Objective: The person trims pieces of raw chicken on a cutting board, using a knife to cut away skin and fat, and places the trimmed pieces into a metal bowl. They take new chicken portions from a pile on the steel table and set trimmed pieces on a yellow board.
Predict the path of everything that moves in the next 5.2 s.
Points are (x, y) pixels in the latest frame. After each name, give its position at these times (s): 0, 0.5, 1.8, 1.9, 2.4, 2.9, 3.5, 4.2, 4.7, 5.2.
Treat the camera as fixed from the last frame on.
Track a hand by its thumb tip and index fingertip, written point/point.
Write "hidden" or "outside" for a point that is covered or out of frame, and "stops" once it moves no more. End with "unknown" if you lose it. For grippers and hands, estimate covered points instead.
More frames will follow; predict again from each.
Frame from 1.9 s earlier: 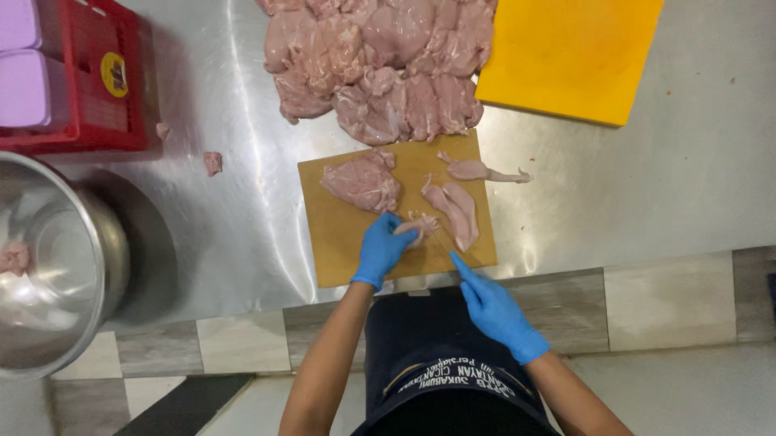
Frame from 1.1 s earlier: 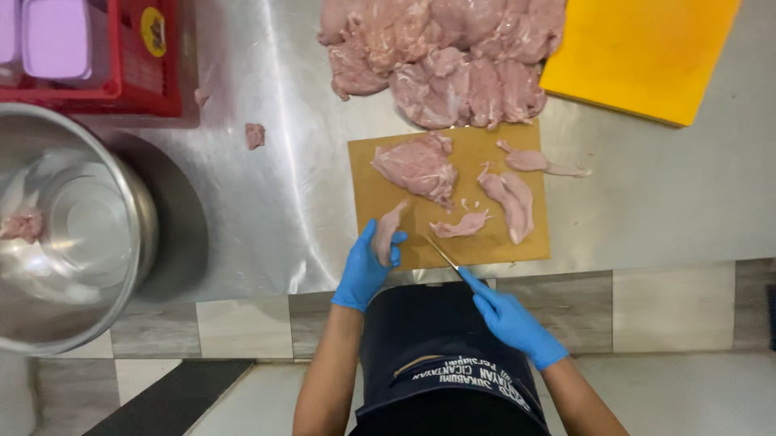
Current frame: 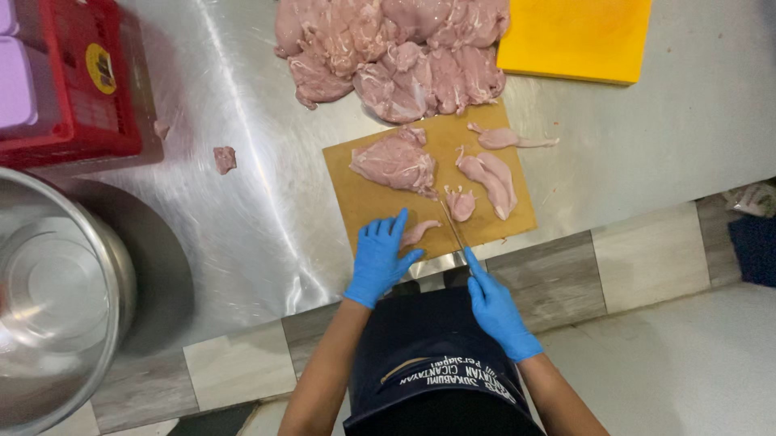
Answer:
kitchen knife: (457, 235) (453, 238) (440, 246) (444, 249) (426, 247) (431, 253) (417, 250) (437, 244) (431, 248) (412, 247)
short thick chicken strip: (411, 235) (420, 233) (419, 228) (419, 227) (413, 229) (412, 231) (404, 234) (392, 240) (400, 227) (398, 228)
left hand: (412, 251)/(404, 222) (421, 244)/(418, 224) (423, 237)/(421, 225) (422, 238)/(417, 222) (413, 243)/(412, 230) (412, 242)/(410, 231) (405, 248)/(404, 238) (404, 257)/(386, 233) (406, 239)/(393, 223) (402, 242)/(399, 232)
right hand: (470, 282)/(469, 252) (465, 284)/(463, 253) (458, 285)/(451, 255) (464, 288)/(457, 258) (441, 287)/(435, 255) (447, 291)/(440, 260) (432, 291)/(425, 259) (448, 284)/(445, 255) (443, 285)/(438, 255) (426, 282)/(419, 251)

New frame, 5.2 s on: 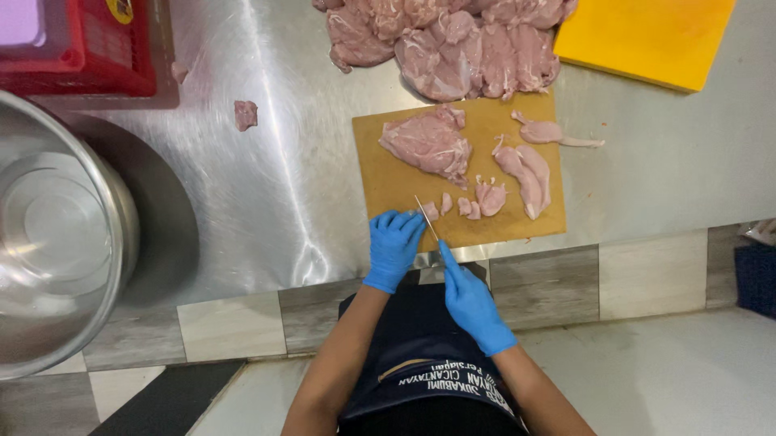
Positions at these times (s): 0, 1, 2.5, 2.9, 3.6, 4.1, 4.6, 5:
kitchen knife: (435, 235) (548, 238) (539, 216) (534, 209) (547, 227) (567, 225) (574, 239) (581, 238)
short thick chicken strip: (424, 213) (481, 189) (436, 216) (36, 203) (14, 181) hidden hidden hidden
ragged chicken piece: (491, 197) (491, 197) (491, 197) (491, 197) (363, 190) (486, 187) (486, 197) (496, 180)
left hand: (423, 228)/(422, 217) (489, 212)/(484, 197) (448, 213)/(449, 219) (77, 263)/(100, 231) (373, 181)/(378, 181) (484, 232)/(487, 225) (493, 205)/(490, 202) (507, 188)/(521, 163)
right hand: (445, 272)/(442, 240) (562, 284)/(561, 251) (555, 253)/(549, 224) (540, 231)/(536, 205) (560, 267)/(559, 236) (576, 267)/(577, 236) (575, 277)/(583, 243) (580, 275)/(586, 239)

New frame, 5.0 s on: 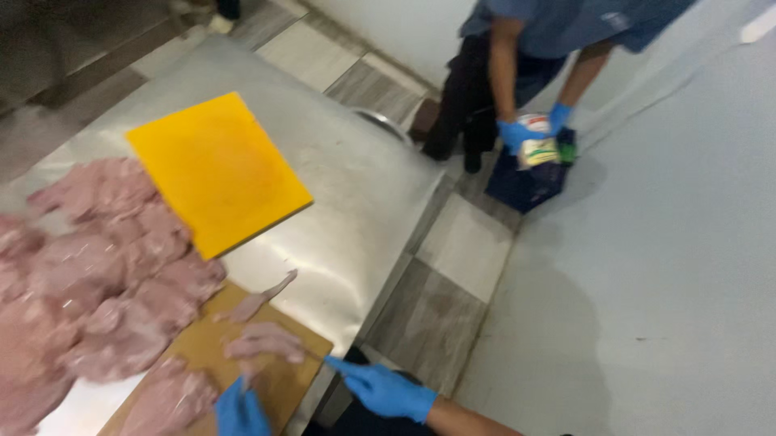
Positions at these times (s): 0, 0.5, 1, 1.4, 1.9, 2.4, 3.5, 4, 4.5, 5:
kitchen knife: (323, 358) (295, 386) (284, 390) (294, 393) (297, 385) hidden (250, 422) (252, 417) (260, 415) (272, 418)
ragged chicken piece: (249, 373) (271, 386) (276, 382) (282, 383) (259, 394) hidden (248, 403) (250, 401) (252, 407) outside
left hand: (250, 379)/(242, 354) (275, 402)/(250, 389) (276, 401)/(267, 391) (274, 405)/(266, 394) (252, 416)/(247, 410) (246, 384)/(244, 377) (245, 423)/(236, 418) (244, 421)/(238, 413) (246, 431)/(240, 421) outside
right hand: (348, 381)/(327, 354) (329, 410)/(310, 386) (313, 415)/(291, 391) (326, 418)/(304, 394) (326, 419)/(307, 396) unknown

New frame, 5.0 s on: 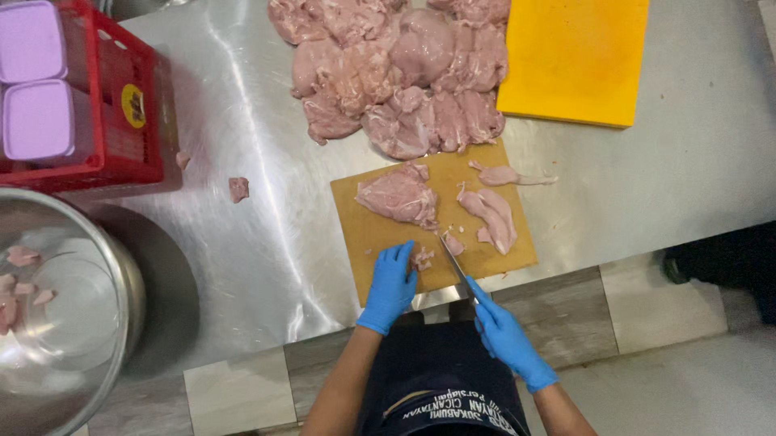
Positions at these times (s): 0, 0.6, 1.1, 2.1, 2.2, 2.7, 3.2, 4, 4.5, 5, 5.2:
kitchen knife: (461, 271) (530, 291) (546, 273) (510, 265) (524, 272) (571, 285) (558, 263) (509, 250) (499, 240) (501, 255) (495, 251)
ragged chicken piece: (421, 258) (478, 232) (490, 236) hidden hidden hidden hidden hidden hidden hidden hidden
long chicken strip with tendon: (487, 217) (487, 217) (487, 217) (487, 217) (487, 217) (496, 222) (499, 233) (464, 247) stops
left hand: (412, 274)/(407, 243) (474, 251)/(488, 232) (497, 241)/(499, 233) (387, 238)/(382, 225) (436, 233)/(437, 219) (481, 225)/(481, 213) (486, 258)/(486, 241) (490, 244)/(488, 231) (487, 243)/(488, 232) (478, 246)/(473, 236) (479, 242)/(478, 233)
right hand: (477, 309)/(471, 281) (540, 329)/(539, 300) (542, 275)/(543, 250) (527, 307)/(524, 280) (538, 314)/(536, 286) (582, 321)/(580, 291) (571, 299)/(565, 269) (522, 295)/(518, 262) (518, 283)/(512, 251) (516, 293)/(510, 261) (514, 291)/(506, 259)

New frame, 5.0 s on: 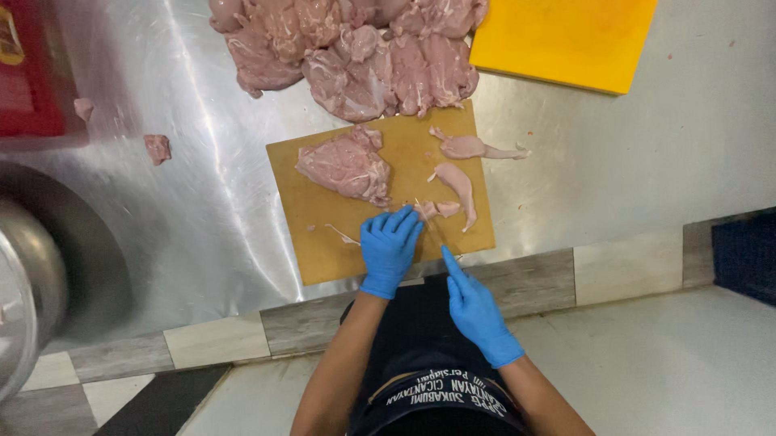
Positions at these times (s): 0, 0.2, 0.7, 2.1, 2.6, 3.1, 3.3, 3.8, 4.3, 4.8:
kitchen knife: (439, 240) (435, 233) (441, 243) (415, 248) (408, 244) (405, 258) (399, 255) (391, 247) (406, 246) (376, 253)
long chicken strip with tendon: (399, 225) (397, 225) (392, 226) (380, 232) (378, 234) (374, 237) (374, 237) (371, 237) (360, 242) (359, 242)
left hand: (418, 226)/(413, 215) (419, 222)/(419, 212) (416, 221)/(412, 212) (398, 238)/(392, 229) (397, 240)/(395, 231) (388, 247)/(381, 236) (387, 248)/(385, 238) (384, 250)/(383, 238) (371, 253)/(363, 237) (368, 255)/(367, 244)
right hand: (450, 280)/(446, 247) (449, 276)/(445, 243) (460, 284)/(455, 252) (431, 291)/(423, 259) (427, 284)/(419, 254) (424, 296)/(416, 265) (416, 297)/(410, 266) (406, 290)/(401, 259) (414, 293)/(413, 262) (389, 296)/(385, 265)

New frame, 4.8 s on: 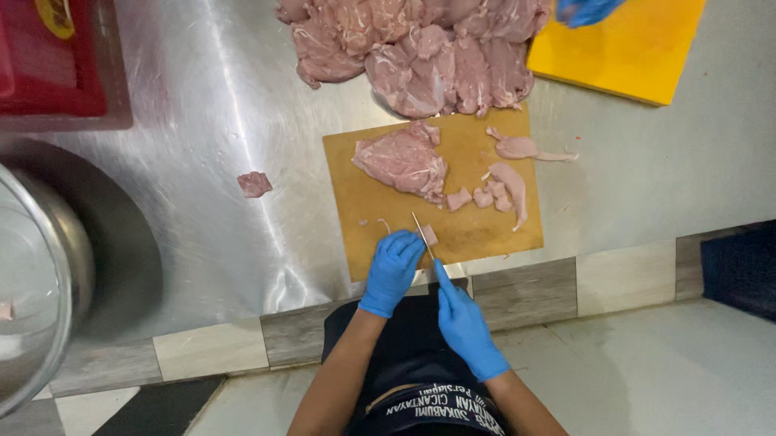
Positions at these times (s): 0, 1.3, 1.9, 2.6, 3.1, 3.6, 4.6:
kitchen knife: (429, 251) (563, 241) (586, 241) (526, 187) (531, 208) (586, 288) (523, 218)
long chicken strip with tendon: (417, 239) (465, 212) (509, 202) outside outside hidden hidden
left hand: (419, 253)/(420, 242) (451, 220)/(449, 196) (519, 209)/(518, 200) outside (388, 201)/(392, 191) (511, 196)/(507, 188) (507, 209)/(508, 194)
right hand: (441, 295)/(439, 263) (577, 279)/(576, 249) (601, 277)/(598, 246) (524, 208)/(514, 176) (536, 248)/(541, 217) (577, 318)/(591, 291) (531, 260)/(532, 227)

